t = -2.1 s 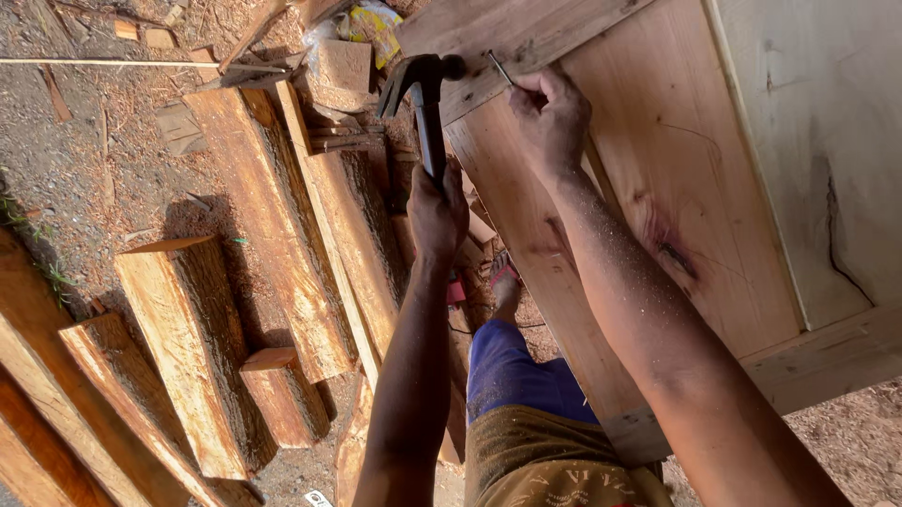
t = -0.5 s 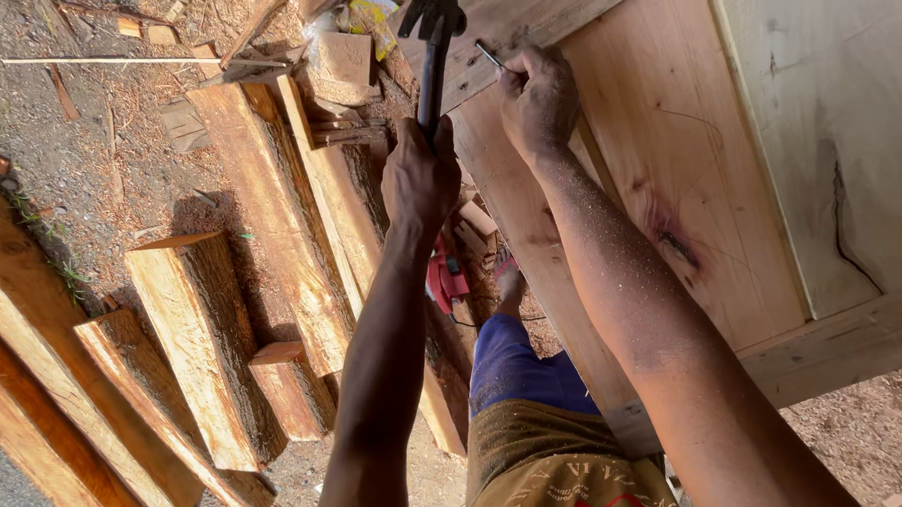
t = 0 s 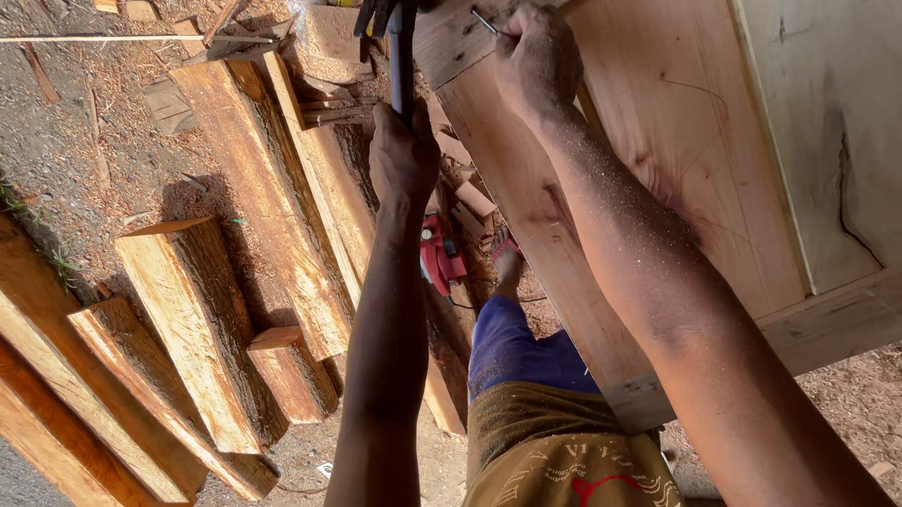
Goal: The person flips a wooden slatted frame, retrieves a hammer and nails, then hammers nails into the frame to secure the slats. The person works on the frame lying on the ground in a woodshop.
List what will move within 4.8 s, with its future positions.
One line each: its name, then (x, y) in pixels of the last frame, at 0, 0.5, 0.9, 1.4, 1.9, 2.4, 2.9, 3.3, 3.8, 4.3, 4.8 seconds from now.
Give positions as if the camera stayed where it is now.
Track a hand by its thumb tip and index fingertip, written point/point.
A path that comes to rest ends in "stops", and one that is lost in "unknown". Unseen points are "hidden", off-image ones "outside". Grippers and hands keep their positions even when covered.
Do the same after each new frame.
claw hammer: (400, 49) (399, 63) (371, 43) (292, 64) (380, 64) (368, 133) (318, 127) (314, 106) (287, 62) (303, 58) (299, 73)
long steel nail: (486, 23) (499, 45) (482, 51) (462, 60) (441, 69) (420, 82) (344, 78) (373, 59) (352, 58) (340, 45) (325, 37)
left hand: (423, 97)/(406, 114) (422, 109)/(407, 132) (405, 87)/(391, 95) (382, 124)/(356, 112) (395, 117)/(375, 124) (366, 159)/(354, 167) (346, 160)/(340, 169) (330, 129)/(326, 141) (299, 87)/(293, 100) (312, 86)/(301, 92) (306, 95)/(299, 103)
right hand: (506, 36)/(509, 40) (511, 62)/(519, 71) (491, 63)/(502, 74) (470, 74)/(480, 81) (456, 84)/(461, 92) (419, 95)/(422, 96) (368, 100)/(370, 100) (380, 69)/(385, 74) (363, 68)/(365, 73) (353, 54)/(353, 55) (332, 39)/(327, 45)

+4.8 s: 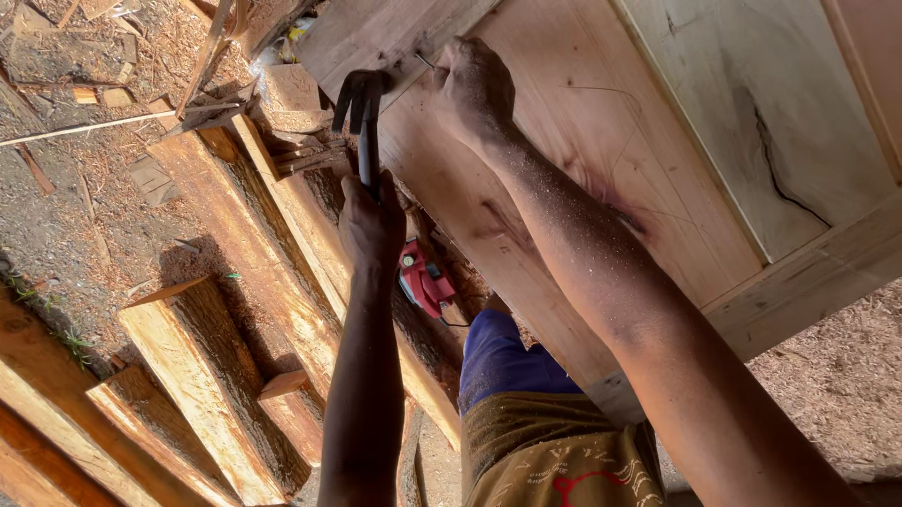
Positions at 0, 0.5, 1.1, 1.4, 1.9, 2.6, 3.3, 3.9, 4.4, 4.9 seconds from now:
claw hammer: (366, 138) (435, 157) (579, 65) outside outside (554, 57) (589, 25) outside outside outside
long steel nail: (426, 61) (500, 25) outside outside outside outside hidden hidden outside outside
left hand: (383, 175)/(370, 189) (473, 199)/(458, 219) (599, 127)/(562, 153) outside (678, 14)/(633, 44) (575, 116)/(545, 135) (613, 86)/(577, 110) outside outside outside
right hand: (436, 62)/(431, 75) (551, 42)/(557, 51) outside outside outside outside outside outside outside outside

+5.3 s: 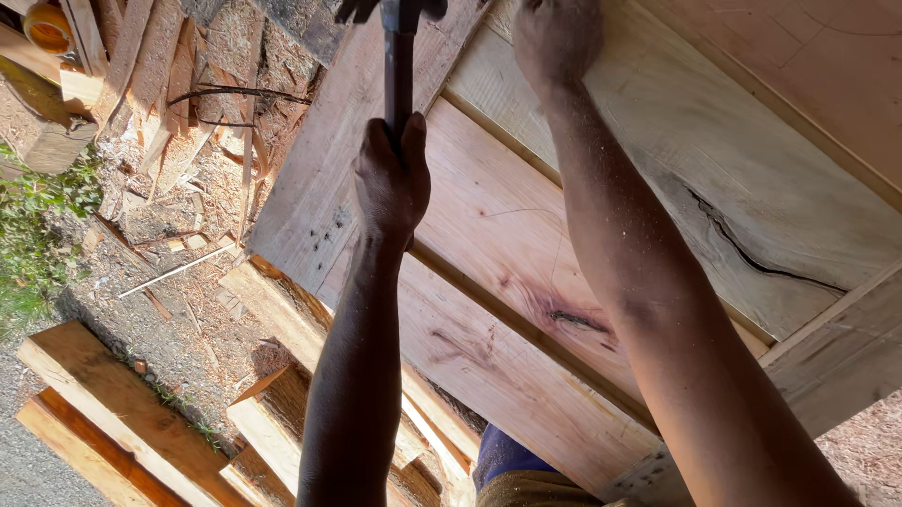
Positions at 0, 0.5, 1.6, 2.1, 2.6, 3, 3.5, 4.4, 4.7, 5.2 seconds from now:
claw hammer: (399, 68) (400, 84) (420, 30) (377, 219) outside outside outside outside outside (700, 492)
long steel nail: hidden hidden (494, 11) (709, 240) (891, 435) outside (846, 479) (737, 433) (734, 431) (734, 424)
left hand: (417, 114)/(400, 139) (415, 134)/(398, 157) (441, 80)/(423, 104) (397, 270)/(380, 282) outside outside outside outside outside outside
right hand: outside/(537, 6) (505, 4)/outside (510, 13)/(514, 11) unknown

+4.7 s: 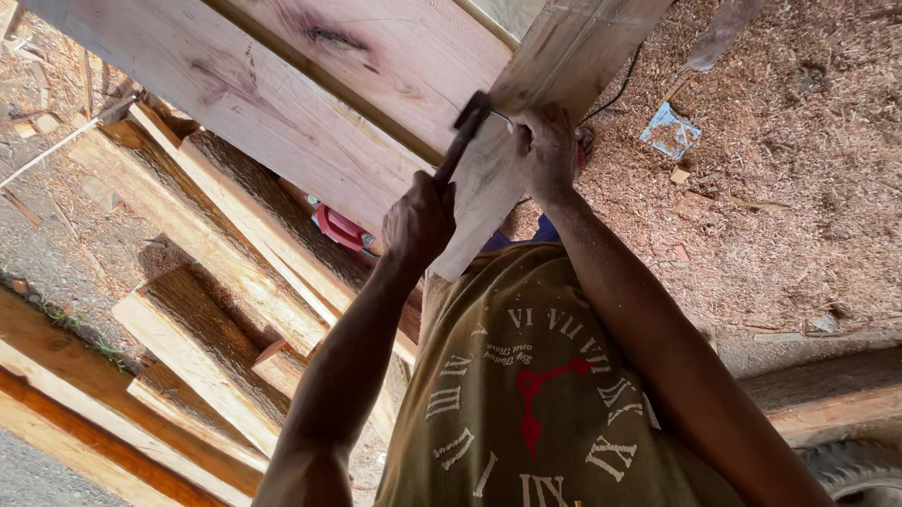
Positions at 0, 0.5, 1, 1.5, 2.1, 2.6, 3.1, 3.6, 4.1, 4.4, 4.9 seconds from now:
claw hammer: (457, 144) (456, 153) (445, 220) (484, 142) (476, 44) (531, 19) (485, 167) (564, 38) outside outside outside
long steel nail: (503, 118) (505, 113) (484, 84) (574, 6) (571, 11) (571, 11) (542, 5) outside outside outside outside
left hand: (457, 178)/(429, 180) (457, 192)/(438, 195) (456, 247)/(439, 257) (490, 181)/(469, 195) (564, 48)/(536, 43) (560, 64)/(545, 61) (495, 195)/(475, 206) (571, 77)/(547, 97) outside outside outside
right hand: (515, 120)/(515, 124) (518, 120)/(519, 119) (512, 95)/(516, 98) (586, 10)/(591, 12) (583, 8)/(588, 20) (590, 5)/(590, 19) (565, 9)/(573, 12) outside outside outside outside

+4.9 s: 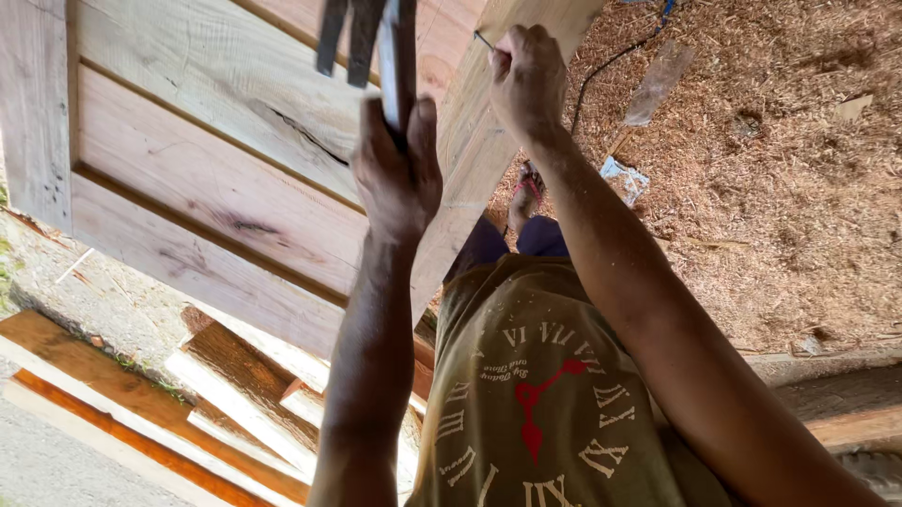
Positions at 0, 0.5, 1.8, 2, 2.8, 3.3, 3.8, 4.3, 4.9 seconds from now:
claw hammer: (395, 49) (429, 190) (427, 21) (358, 9) (408, 142) (432, 194) outside outside outside
long steel nail: (485, 41) (503, 24) (490, 48) (488, 46) (485, 49) outside outside outside outside
left hand: (420, 113)/(412, 127) (439, 216)/(422, 226) (427, 73)/(412, 91) (400, 65)/(385, 54) (418, 184)/(403, 195) (446, 221)/(429, 234) outside/(472, 8) outside outside
right hand: (499, 35)/(504, 44) (515, 18)/(519, 28) (509, 45)/(508, 56) (509, 45)/(506, 57) (498, 35)/(497, 47) outside outside outside outside

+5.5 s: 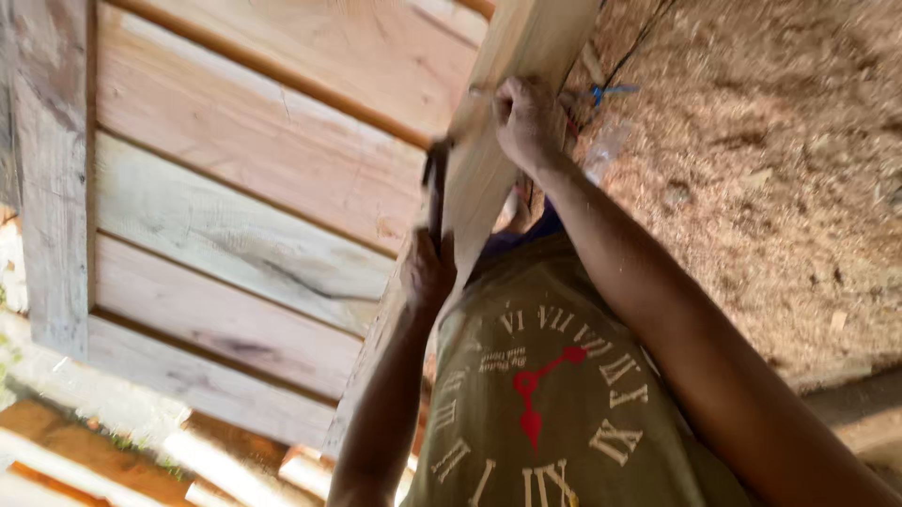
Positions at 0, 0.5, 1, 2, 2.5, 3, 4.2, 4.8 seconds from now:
claw hammer: (435, 194) (441, 218) (465, 137) outside (484, 20) (343, 202) (109, 178) outside
long steel nail: (482, 92) (474, 86) (500, 39) outside outside outside (95, 22) (99, 33)
left hand: (448, 233)/(433, 237) (452, 248)/(437, 254) (475, 175)/(458, 184) outside/(480, 13) (490, 67)/(472, 84) (378, 207)/(392, 221) (137, 183)/(159, 201) outside/(15, 105)

